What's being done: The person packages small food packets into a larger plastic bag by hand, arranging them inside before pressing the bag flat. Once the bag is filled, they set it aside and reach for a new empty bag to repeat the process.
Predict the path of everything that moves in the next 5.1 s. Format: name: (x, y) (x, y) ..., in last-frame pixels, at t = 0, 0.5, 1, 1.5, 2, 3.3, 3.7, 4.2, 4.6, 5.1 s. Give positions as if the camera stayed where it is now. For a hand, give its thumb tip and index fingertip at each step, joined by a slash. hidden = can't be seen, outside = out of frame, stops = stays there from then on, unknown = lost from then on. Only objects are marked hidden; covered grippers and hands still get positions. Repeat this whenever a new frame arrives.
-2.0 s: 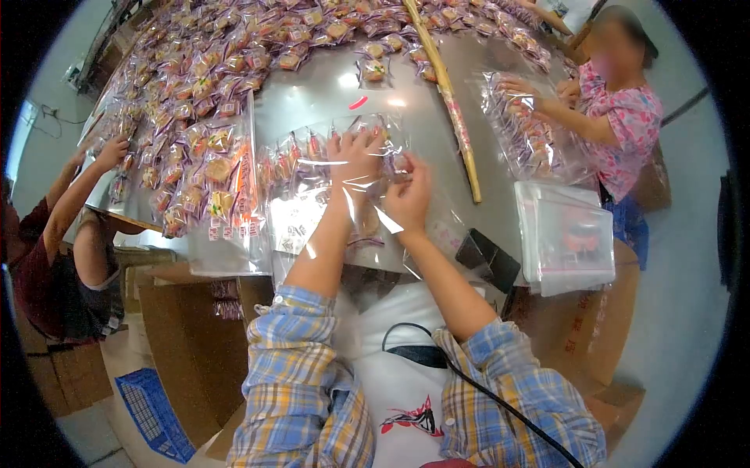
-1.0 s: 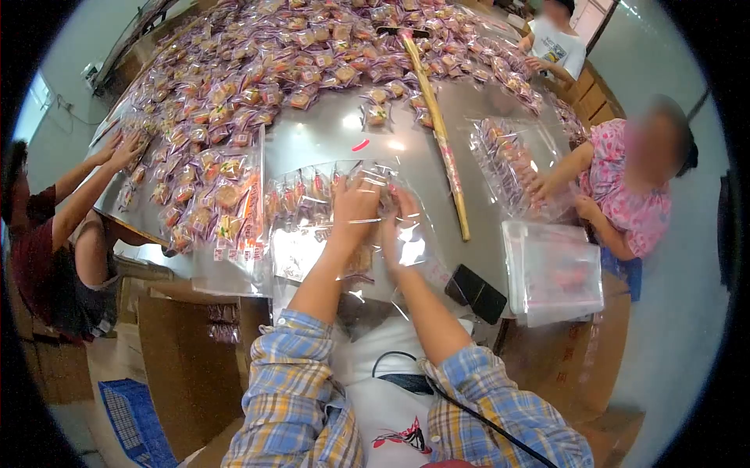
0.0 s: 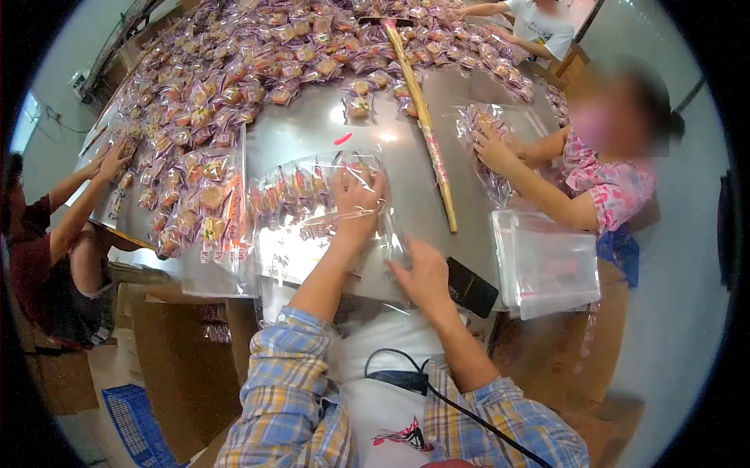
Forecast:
single purple-edged pastry packet: (342, 256) (342, 256) (342, 256) (344, 275) (343, 273) (341, 254) (340, 254) (383, 216) (361, 199) (362, 186)
left hand: (377, 195)/(379, 173) (376, 187)/(375, 170) (348, 203)/(341, 168) (327, 214)/(317, 180) (332, 212)/(320, 181) (342, 203)/(332, 180) (344, 202)/(331, 181) (335, 201)/(329, 186) (336, 190)/(322, 173) (335, 195)/(321, 178)
right hand: (392, 260)/(406, 236) (398, 273)/(401, 269) (351, 351)/(342, 338) (332, 278)/(343, 244) (341, 281)/(341, 253) (360, 257)/(345, 223) (336, 258)/(343, 229) (367, 202)/(382, 201) (341, 192)/(361, 176) (353, 189)/(370, 168)

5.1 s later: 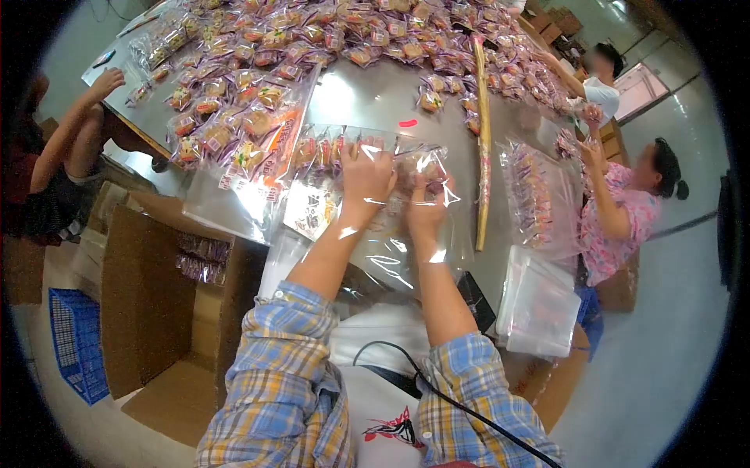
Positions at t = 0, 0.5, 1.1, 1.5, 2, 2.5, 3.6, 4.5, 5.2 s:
large clear printed plastic bag: (366, 208) (367, 206) (365, 207) (365, 205) (370, 202) (371, 203) (384, 203) (391, 213) (384, 216)
row of purple-edged snack packets: (368, 158) (367, 157) (367, 157) (370, 157) (366, 156) (370, 154) (383, 152) (399, 167) (394, 167)
single purple-edged pastry packet: (429, 177) (415, 173) (410, 173) (413, 171) (408, 168) hidden hidden hidden hidden
left hand: (391, 174)/(386, 151) (394, 172)/(383, 156) (403, 189)/(405, 159) (389, 168)/(392, 151) (393, 165)/(397, 146) (382, 159)/(389, 140) (419, 173)/(436, 148) (439, 199)/(462, 188) (444, 196)/(444, 190)
right hand: (417, 175)/(438, 163) (403, 174)/(424, 156) (403, 185)/(422, 155) (417, 172)/(425, 155) (400, 172)/(410, 147) (407, 169)/(408, 147) (454, 249)/(468, 230) (448, 286)/(452, 273) (446, 291)/(451, 278)

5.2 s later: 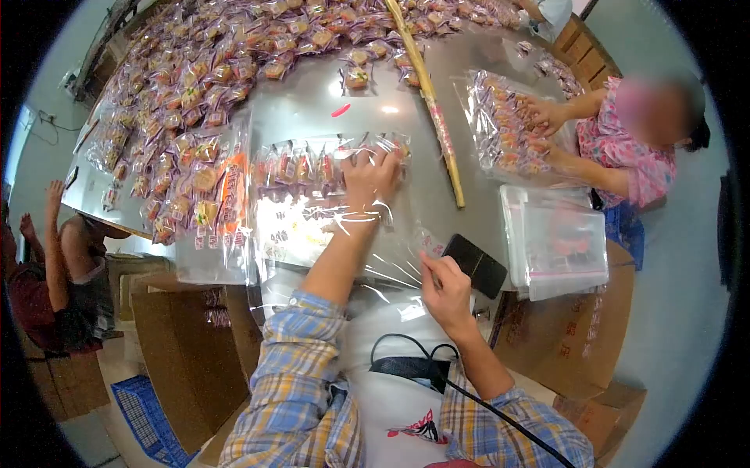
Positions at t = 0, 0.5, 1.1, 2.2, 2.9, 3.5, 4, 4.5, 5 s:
large clear printed plastic bag: (334, 216) (340, 215) (340, 218) (357, 208) (340, 217) stops
row of purple-edged snack packets: (330, 164) (331, 162) (334, 163) (350, 160) (355, 173) (350, 166) (350, 168) (343, 170) (342, 169)
left hand: (393, 169)/(391, 163) (377, 187)/(383, 152) (327, 177)/(329, 152) (403, 176)/(411, 156) (400, 209)/(420, 182) (413, 193)/(414, 162) (304, 283)/(273, 269) (303, 293)/(302, 288) (288, 286)/(287, 283)
right hand: (425, 268)/(423, 254) (452, 249)/(453, 243) (459, 250)/(462, 249) (440, 268)/(440, 259) (430, 162)/(428, 161) (413, 301)/(400, 298) (331, 233)/(321, 191) (285, 212)/(282, 185) (286, 207)/(275, 189)

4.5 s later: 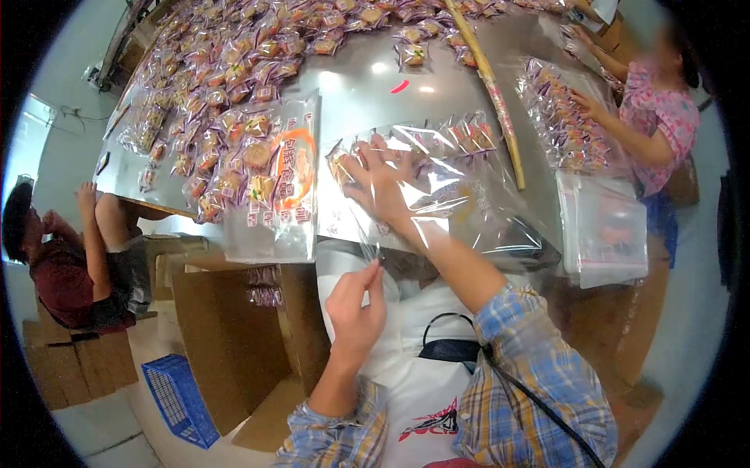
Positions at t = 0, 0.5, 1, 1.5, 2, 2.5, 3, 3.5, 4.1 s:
left hand: (376, 272)/(376, 267) (362, 264)/(362, 261) (371, 252)/(364, 226) (342, 255)/(347, 226) (339, 257)/(345, 230) (332, 260)/(319, 240) (409, 219)/(391, 189) (381, 165)/(363, 136) (376, 162)/(368, 132)
right hand: (350, 188)/(347, 160) (351, 182)/(340, 164) (346, 175)/(338, 155) (345, 166)/(334, 145) (371, 163)/(363, 135) (372, 176)/(365, 136) (401, 172)/(398, 134) (402, 164)/(392, 132) (403, 156)/(396, 122)

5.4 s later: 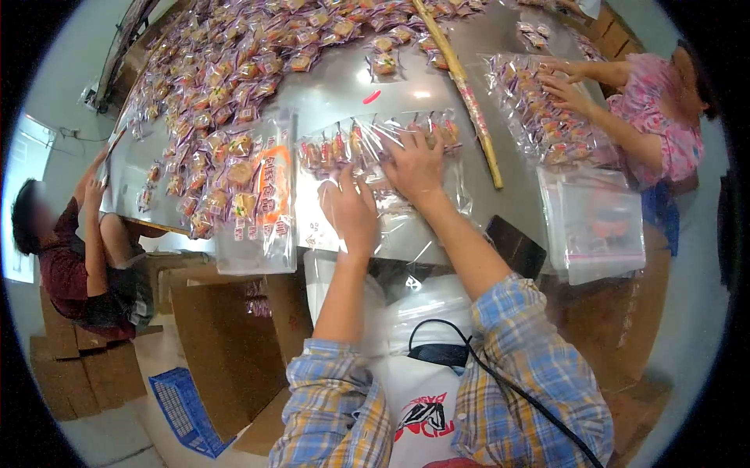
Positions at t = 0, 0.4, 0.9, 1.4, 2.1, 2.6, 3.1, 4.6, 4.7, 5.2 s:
large clear printed plastic bag: (382, 193) (383, 188) (385, 193) (383, 192) (380, 189) (376, 195) (373, 203) (374, 206) (376, 202) (380, 205)
row of purple-edged snack packets: (379, 144) (380, 138) (377, 143) (378, 141) (374, 142) (373, 147) (369, 153) (374, 159) stops
left hand: (361, 179)/(347, 165) (361, 171)/(348, 153) (399, 234)/(391, 211) (354, 268)/(344, 252) (353, 280)/(349, 253) (330, 294)/(326, 269) (330, 289)/(321, 269) (404, 242)/(392, 220) (414, 258)/(407, 234) (406, 206)/(391, 178)
right hand: (385, 157)/(382, 133) (384, 155)/(386, 134) (340, 185)/(321, 161) (327, 176)/(309, 159) (308, 182)/(302, 162) (333, 176)/(322, 152) (323, 199)/(307, 169) (396, 185)/(396, 151) stops

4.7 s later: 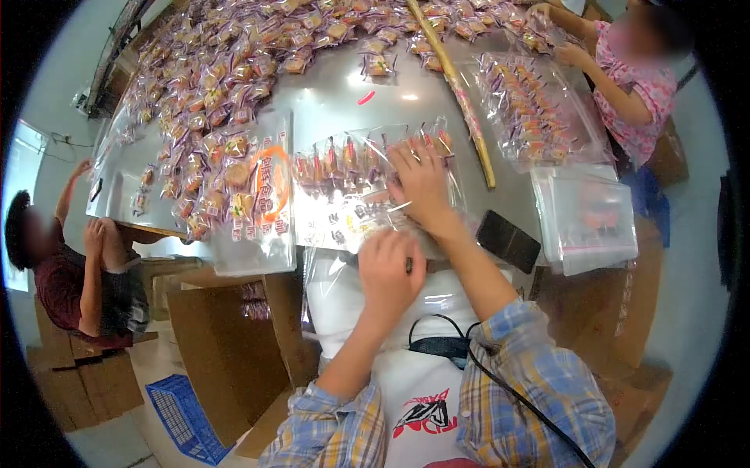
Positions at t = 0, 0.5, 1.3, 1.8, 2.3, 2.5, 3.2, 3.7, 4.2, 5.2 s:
large clear printed plastic bag: (375, 199) (379, 202) (378, 199) (377, 200) (383, 199) (381, 198) (381, 191) (383, 184) (386, 190) (384, 190)
row of purple-edged snack packets: (373, 156) (374, 155) (375, 154) (375, 152) (381, 156) (379, 155) (383, 149) (378, 141) (386, 146) (383, 150)
left hand: (415, 252)/(407, 229) (405, 202)/(389, 175) (377, 174)/(358, 145) (375, 167)/(362, 144) (373, 174)/(373, 147) (373, 175)/(373, 147) (390, 167)/(393, 128) (382, 153)/(386, 129) (430, 157)/(439, 132) (446, 166)/(453, 139)
right hand: (392, 181)/(391, 150) (392, 178)/(393, 152) (395, 177)/(392, 146) (395, 177)/(393, 152) (394, 174)/(399, 151) (391, 164)/(395, 140) (412, 161)/(414, 131) (405, 149)/(405, 124) (414, 226)/(418, 193) (442, 229)/(449, 199)

